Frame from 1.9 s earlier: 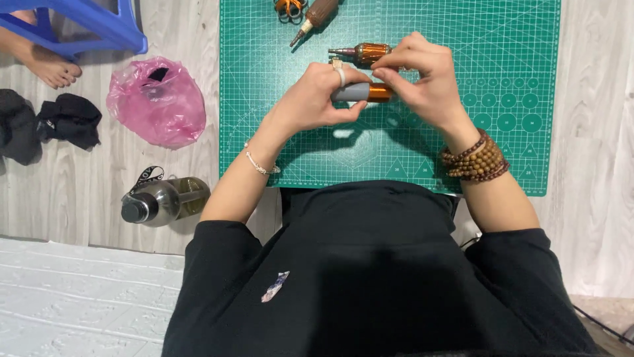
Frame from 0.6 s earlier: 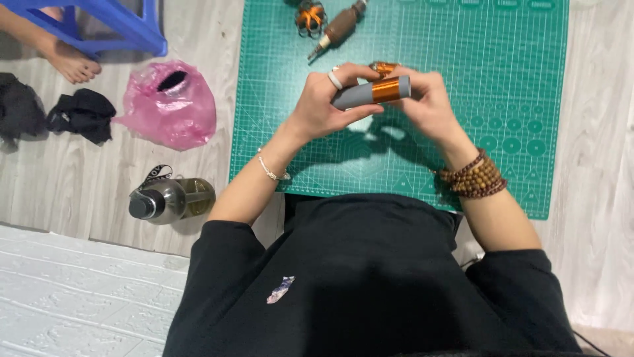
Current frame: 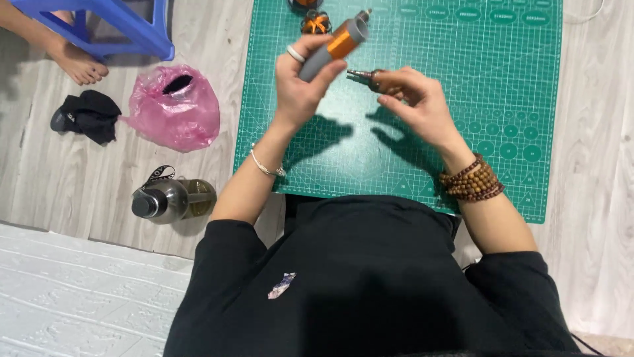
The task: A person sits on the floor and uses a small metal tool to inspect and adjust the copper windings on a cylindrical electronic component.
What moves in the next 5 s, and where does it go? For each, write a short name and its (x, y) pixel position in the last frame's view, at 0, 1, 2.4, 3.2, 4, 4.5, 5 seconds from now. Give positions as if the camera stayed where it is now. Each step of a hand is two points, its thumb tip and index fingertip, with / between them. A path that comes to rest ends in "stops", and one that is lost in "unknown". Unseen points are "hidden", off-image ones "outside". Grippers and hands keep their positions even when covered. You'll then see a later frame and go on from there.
grey tube with copper coil: (333, 50) (335, 48) (321, 42) (381, 84) (394, 90) (372, 66) (366, 62)
left hand: (346, 67)/(336, 41) (345, 63)/(338, 41) (334, 58)/(322, 34) (374, 95)/(377, 61) (376, 89)/(389, 73) (384, 86)/(381, 48) (369, 76)/(369, 46)
right hand: (379, 100)/(373, 80) (391, 87)/(386, 84) (411, 75)/(405, 77) (383, 100)/(383, 62) (389, 86)/(400, 79) (401, 80)/(385, 70) (383, 102)/(383, 103)

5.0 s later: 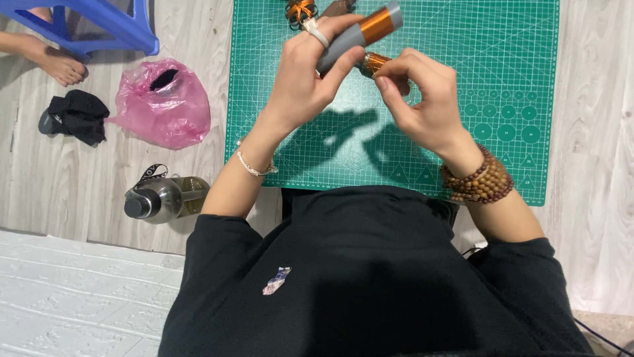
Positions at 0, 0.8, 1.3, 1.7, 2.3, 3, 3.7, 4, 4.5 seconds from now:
grey tube with copper coil: (359, 37) (373, 103) (384, 86) (365, 42) (365, 78) (368, 110) (374, 96) (370, 100) (368, 81)
copper-wound motor armature: (374, 65) (370, 64) (364, 58) (368, 72) (372, 78) (355, 74) (356, 88) (356, 94) (357, 102)
left hand: (362, 52)/(361, 18) (374, 114)/(378, 87) (385, 107)/(389, 66) (364, 61)/(362, 22) (360, 92)/(369, 60) (371, 129)/(371, 98) (380, 117)/(384, 84) (378, 123)/(381, 86) (376, 111)/(381, 65)
right hand: (378, 79)/(378, 81) (384, 70)/(387, 69) (393, 90)/(380, 80) (383, 82)/(381, 83) (384, 80)/(385, 78) (382, 86)/(387, 87) (376, 80)/(379, 85) (371, 85)/(372, 92) (375, 85)/(382, 77)

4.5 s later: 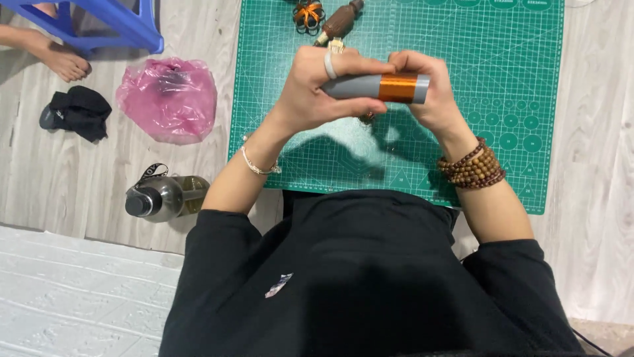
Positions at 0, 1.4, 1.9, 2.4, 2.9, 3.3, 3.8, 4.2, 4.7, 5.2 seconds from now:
grey tube with copper coil: (376, 87) (392, 54) (398, 41) (405, 22) outside outside outside outside outside outside
copper-wound motor armature: (363, 107) (331, 142) (341, 147) (364, 124) hidden hidden hidden hidden hidden hidden
brown rotor with metal shaft: (339, 21) (339, 21) (339, 21) (339, 21) (339, 21) (339, 21) (339, 21) (339, 21) (337, 20) (351, 26)
left hand: (383, 116)/(389, 72) (407, 84)/(405, 30) (408, 67)/(380, 40) (415, 58)/(377, 20) outside outside outside outside outside outside
right hand: (381, 91)/(388, 83) (394, 66)/(389, 45) (393, 52)/(378, 58) (388, 49)/(384, 55) (379, 33)/(373, 37) (363, 44)/(365, 44) (372, 57)/(379, 48) (362, 71)/(366, 59) (356, 11)/(350, 3) (370, 16)/(357, 15)

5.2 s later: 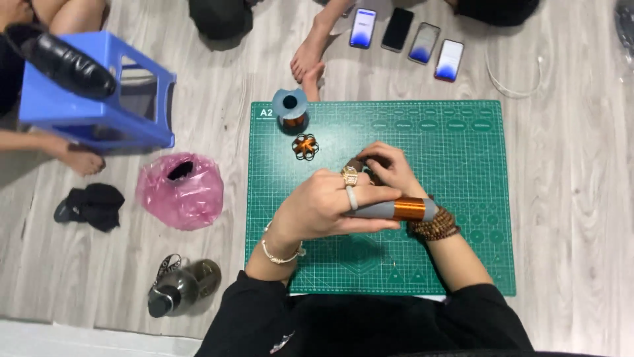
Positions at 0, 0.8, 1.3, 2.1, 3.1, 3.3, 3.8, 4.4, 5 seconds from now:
grey tube with copper coil: (392, 209) (380, 199) (384, 204) (394, 208) (381, 185) (386, 194) (380, 190) (362, 151) (361, 146)
left hand: (394, 225)/(400, 196) (383, 213)/(391, 186) (384, 218)/(394, 191) (394, 227)/(403, 196) (383, 201)/(386, 172) (387, 211)/(390, 179) (383, 206)/(388, 175) (367, 160)/(367, 148) (368, 155)/(366, 144)
right hand: (369, 160)/(358, 158) (368, 159)/(357, 157) (388, 153)/(370, 145) (397, 210)/(389, 201) (384, 172)/(382, 170) (385, 169)/(384, 170) (447, 148)/(464, 129) (423, 102)/(452, 75) (475, 198)/(499, 202)

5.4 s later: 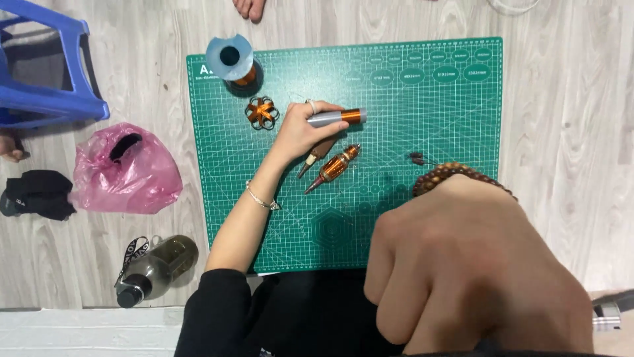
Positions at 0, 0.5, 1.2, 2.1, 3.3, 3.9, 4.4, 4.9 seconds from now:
right hand: outside/(506, 322) (313, 346)/(372, 294) outside/(357, 350) (423, 155)/(408, 162) (320, 148)/(317, 57) (330, 140)/(348, 78) outside outside

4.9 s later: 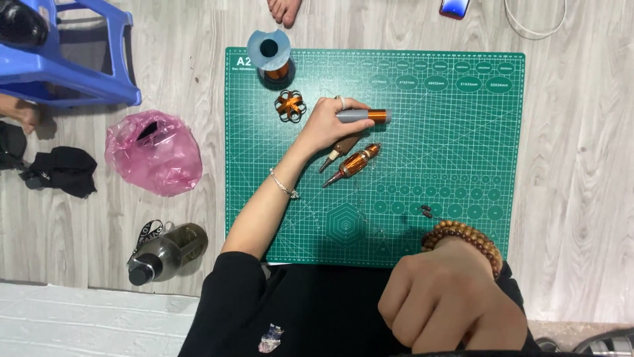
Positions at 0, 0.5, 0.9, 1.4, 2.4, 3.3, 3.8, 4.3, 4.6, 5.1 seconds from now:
grey tube with copper coil: (363, 116) (368, 128) (362, 154) (374, 161) (358, 110) (363, 108) (373, 107) (385, 106) (389, 107) (343, 90)
left hand: (371, 126)/(368, 111) (374, 137)/(375, 118) (373, 172)/(373, 134) (383, 182)/(387, 141) (364, 127)/(359, 89) (358, 123)/(361, 81) (355, 118)/(367, 83) (358, 108)/(378, 88) (368, 114)/(380, 91) (356, 116)/(342, 72)
right hand: (445, 356)/(477, 348) (428, 145)/(417, 129) (385, 139)/(369, 125) (382, 120)/(369, 130) (398, 109)/(395, 60) (365, 117)/(373, 77) (371, 114)/(381, 82) (382, 112)/(398, 87) (386, 104)/(405, 88) (370, 115)/(363, 106)

